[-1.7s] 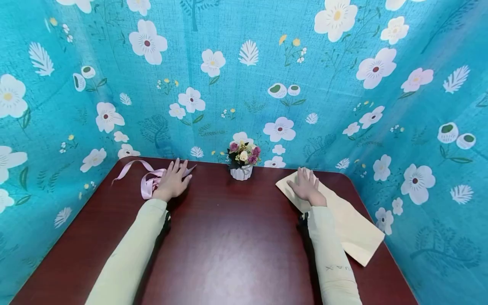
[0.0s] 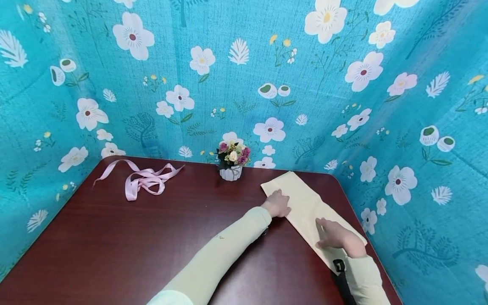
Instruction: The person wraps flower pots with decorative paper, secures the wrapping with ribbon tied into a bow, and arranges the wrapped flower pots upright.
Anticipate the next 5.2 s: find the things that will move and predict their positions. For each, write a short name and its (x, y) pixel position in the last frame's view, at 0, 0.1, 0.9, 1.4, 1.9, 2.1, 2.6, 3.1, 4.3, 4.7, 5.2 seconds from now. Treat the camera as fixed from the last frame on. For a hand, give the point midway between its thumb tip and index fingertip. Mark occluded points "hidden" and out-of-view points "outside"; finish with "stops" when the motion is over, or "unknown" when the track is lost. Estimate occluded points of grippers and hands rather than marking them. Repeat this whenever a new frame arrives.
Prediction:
cream and green wrapping paper: (311, 216) (307, 217) (292, 220) (275, 223) (256, 226) (249, 227) (240, 231) (236, 234) (229, 239) stops
left hand: (293, 204) (291, 206) (276, 208) (263, 210) (249, 212) (245, 213) (242, 210) (237, 211) (231, 211) (230, 213) (236, 211)
right hand: (321, 234) (318, 235) (297, 244) (286, 248) (270, 254) (265, 256) (253, 259) (245, 261) (261, 221) (266, 218) (263, 209)

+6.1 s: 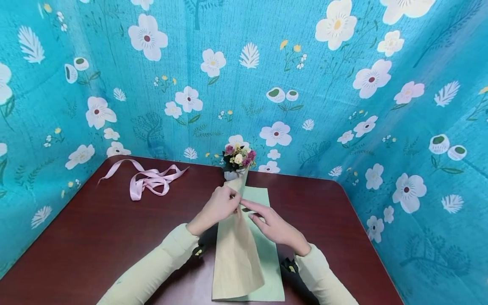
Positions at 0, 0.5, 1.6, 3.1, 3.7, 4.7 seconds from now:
cream and green wrapping paper: (240, 239) (236, 236) (225, 231) (229, 232) (229, 232) (233, 230)
left hand: (242, 202) (223, 198) (185, 203) (208, 228) (207, 232) (230, 176)
right hand: (248, 209) (252, 241) (259, 242) (261, 238) (262, 237) (268, 271)

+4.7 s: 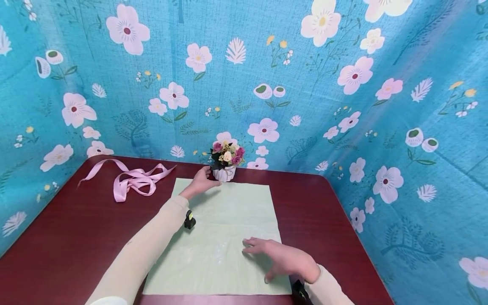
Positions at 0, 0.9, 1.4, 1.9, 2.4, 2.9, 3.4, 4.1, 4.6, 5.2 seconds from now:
small white pot of flowers: (226, 162) (227, 162) (227, 161) (227, 161) (227, 155) (229, 162) (233, 174) (238, 187) (248, 197) (256, 210)
left hand: (219, 174) (228, 166) (231, 166) (231, 166) (230, 160) (230, 171) (230, 179) (233, 195) (239, 206) (245, 218)

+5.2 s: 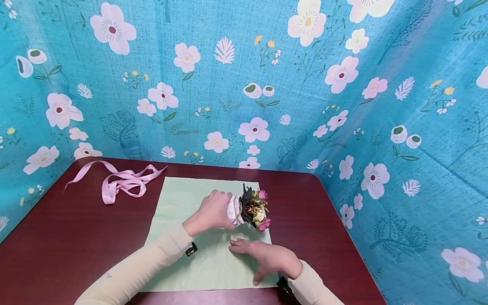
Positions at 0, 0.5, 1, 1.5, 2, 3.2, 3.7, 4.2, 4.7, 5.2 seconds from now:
cream and green wrapping paper: (210, 232) (210, 232) (210, 232) (210, 232) (210, 232) (211, 237) (213, 229) (213, 222) (213, 222) (211, 218)
left hand: (236, 217) (240, 218) (241, 219) (241, 219) (242, 219) (240, 214) (240, 207) (240, 202) stops

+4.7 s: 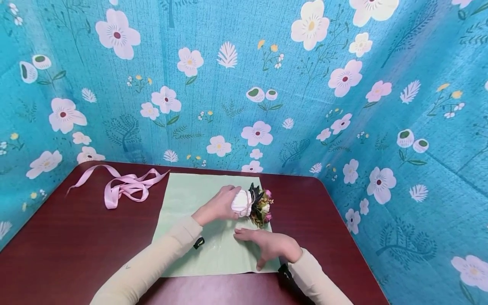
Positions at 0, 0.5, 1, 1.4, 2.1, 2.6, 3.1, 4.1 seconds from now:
small white pot of flowers: (250, 204) (249, 204) (241, 207) stops
left hand: (243, 203) (243, 203) (229, 201) (203, 192) (170, 204) (164, 207) (170, 212) (182, 198)
right hand: (249, 254) (247, 249) (241, 208) (237, 205) stops

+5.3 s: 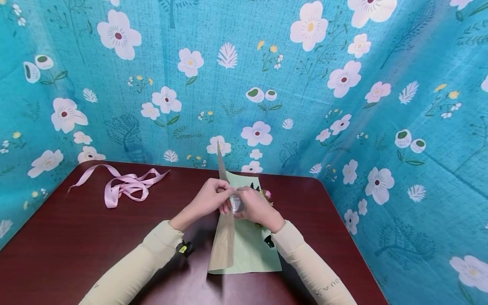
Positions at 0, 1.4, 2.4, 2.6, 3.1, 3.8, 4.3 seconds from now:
cream and green wrapping paper: (228, 227) (245, 220) (249, 220) (250, 221) (249, 222) (251, 220) (249, 212)
small white pot of flowers: (242, 203) (268, 196) stops
left hand: (237, 195) (255, 197) (247, 199) stops
right hand: (235, 207) (268, 225) (277, 232) (277, 235) (276, 234) (274, 222) (245, 229)

